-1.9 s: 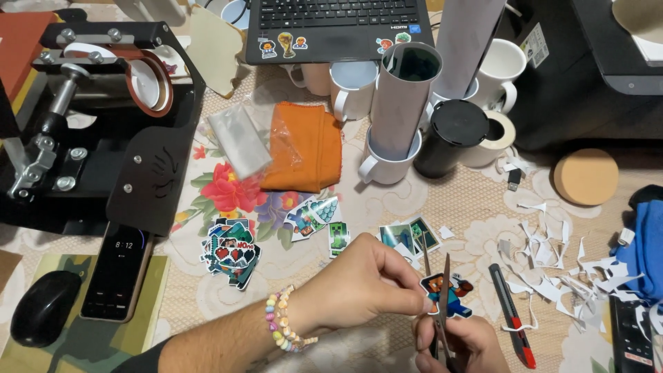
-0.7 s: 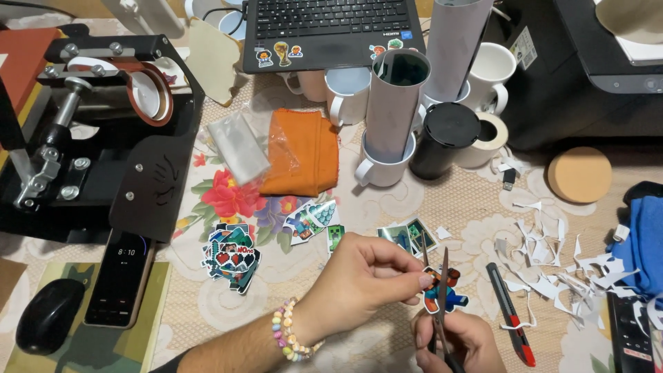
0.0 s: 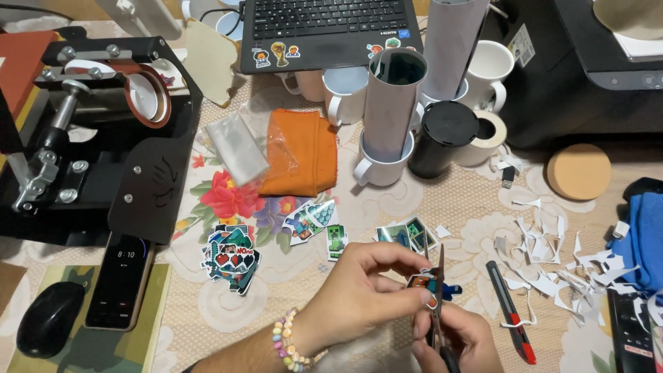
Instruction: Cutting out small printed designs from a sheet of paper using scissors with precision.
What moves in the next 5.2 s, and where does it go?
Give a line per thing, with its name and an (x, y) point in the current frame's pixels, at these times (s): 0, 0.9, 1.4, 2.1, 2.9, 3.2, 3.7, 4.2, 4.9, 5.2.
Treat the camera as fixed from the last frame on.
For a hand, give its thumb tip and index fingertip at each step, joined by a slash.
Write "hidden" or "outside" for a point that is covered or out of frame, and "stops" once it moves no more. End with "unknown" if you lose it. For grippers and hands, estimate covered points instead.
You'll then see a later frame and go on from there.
black-handled scissors: (436, 315) (425, 313) (425, 306) (437, 319) (427, 325) (430, 324) (435, 322) (449, 319) (450, 314) (453, 315)
Minecraft Steve character sticker: (432, 287) (406, 282) (407, 278) (432, 291) (423, 297) (425, 298) (431, 292) (436, 290) (435, 295) (436, 297)
left hand: (430, 296)/(432, 273) (404, 286)/(403, 273) (405, 281)/(406, 269) (430, 288)/(427, 269) (423, 293)/(404, 251) (423, 290)/(407, 257) (424, 286)/(408, 259) (431, 294)/(438, 267) (435, 291)/(435, 262) (434, 293)/(438, 273)
right hand: (408, 340)/(422, 341) (405, 344)/(412, 339) (403, 344)/(410, 338) (409, 354)/(417, 348) (404, 362)/(416, 356) (405, 362)/(416, 356) (408, 351)/(423, 347) (420, 340)/(433, 344) stops

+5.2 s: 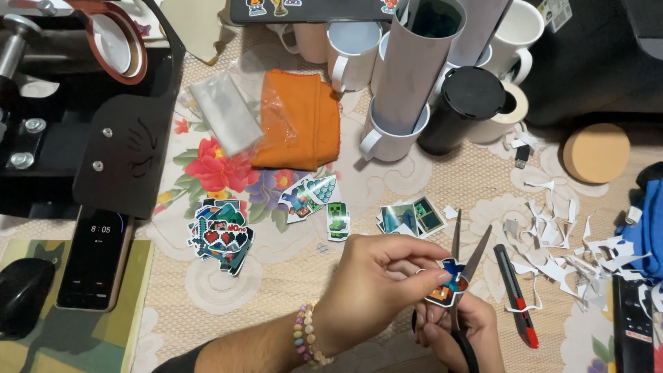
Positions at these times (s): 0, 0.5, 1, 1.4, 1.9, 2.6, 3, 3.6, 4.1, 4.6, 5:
black-handled scissors: (457, 297) (458, 295) (458, 301) (462, 343) (458, 352) (459, 353) (460, 350) (456, 334) (460, 333) (505, 277) (487, 254)
Minecraft Steve character sticker: (448, 282) (450, 282) (448, 297) (466, 351) (477, 371) (475, 372) (471, 367) (470, 356) (470, 354) (444, 282) (441, 283)
left hand: (446, 277)/(449, 256) (449, 279)/(450, 257) (447, 279)/(448, 277) (469, 332)/(481, 333) outside/(483, 357) (464, 369)/(477, 355) (468, 337)/(469, 337) (461, 336)/(459, 328) (465, 334)/(464, 322) (436, 272)/(434, 246) (439, 276)/(444, 244)
right hand: (422, 322)/(433, 322) (423, 318)/(434, 327) (421, 321)/(431, 335) (443, 328)/(436, 338) (424, 348)/(431, 336) (426, 353)/(432, 331) (422, 350)/(426, 332) (440, 340)/(426, 346) (424, 337)/(420, 322) (483, 297)/(472, 279) (446, 266)/(460, 265)

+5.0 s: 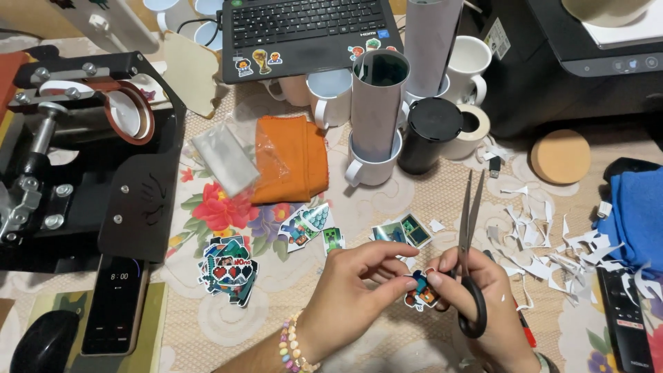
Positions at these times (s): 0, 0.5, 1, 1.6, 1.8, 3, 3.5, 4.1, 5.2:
black-handled scissors: (464, 259) (449, 239) (445, 223) (452, 223) (448, 224) (441, 227) (449, 228) (449, 235) (439, 217)
Minecraft Steve character sticker: (423, 290) (409, 250) (405, 242) (397, 232) (398, 233) (397, 245) (398, 232) (398, 232) (342, 200)
left hand: (416, 283)/(417, 254) (410, 268)/(403, 246) (388, 233)/(398, 240) (387, 231)/(387, 233) (390, 234)/(390, 238) (394, 243)/(392, 240) (393, 237)/(394, 236) (405, 250)/(403, 255) (348, 202)/(343, 215)
right hand: (429, 275)/(442, 273) (417, 251)/(427, 241) (417, 238)/(425, 226) (420, 235)/(429, 228) (416, 239)/(429, 229) (411, 246)/(423, 239) (418, 238)/(431, 235) (419, 243)/(435, 239) (412, 229)/(422, 226)

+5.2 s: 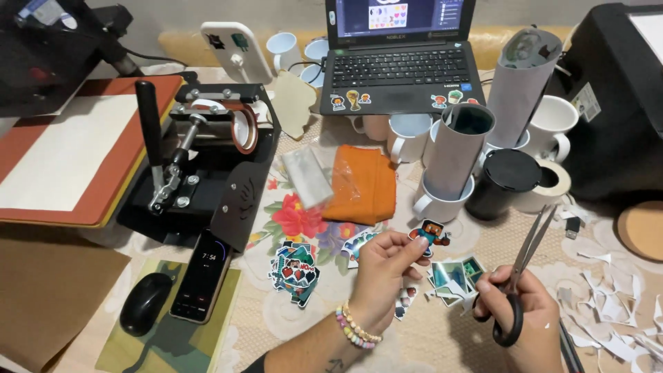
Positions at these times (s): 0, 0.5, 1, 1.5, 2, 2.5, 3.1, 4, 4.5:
black-handled scissors: (515, 277) (465, 302) (451, 304) (463, 294) (483, 293) (552, 300) (528, 319) (510, 312) (510, 312)
Minecraft Steve character sticker: (429, 236) (292, 272) (296, 272) (301, 271) stops
paper piece with teal diamond pile design: (363, 240) (363, 240) (363, 240) (387, 238) (425, 248) (481, 292) (500, 271) (501, 268) (504, 266)
left hand: (426, 240)/(417, 250) (298, 275)/(285, 290) (327, 263)/(301, 282) (388, 251)/(386, 232) (424, 249)/(419, 248) (491, 303)/(474, 319) (510, 282)/(507, 290) (511, 275)/(489, 311) (516, 274)/(488, 308)
right hand: (482, 282)/(494, 281) (439, 306)/(448, 307) (426, 313)/(435, 309) (436, 300)/(445, 300) (451, 295)/(462, 294) (503, 299)/(523, 300) (487, 332)/(501, 337) (469, 324)/(484, 335) (467, 319)/(484, 332)

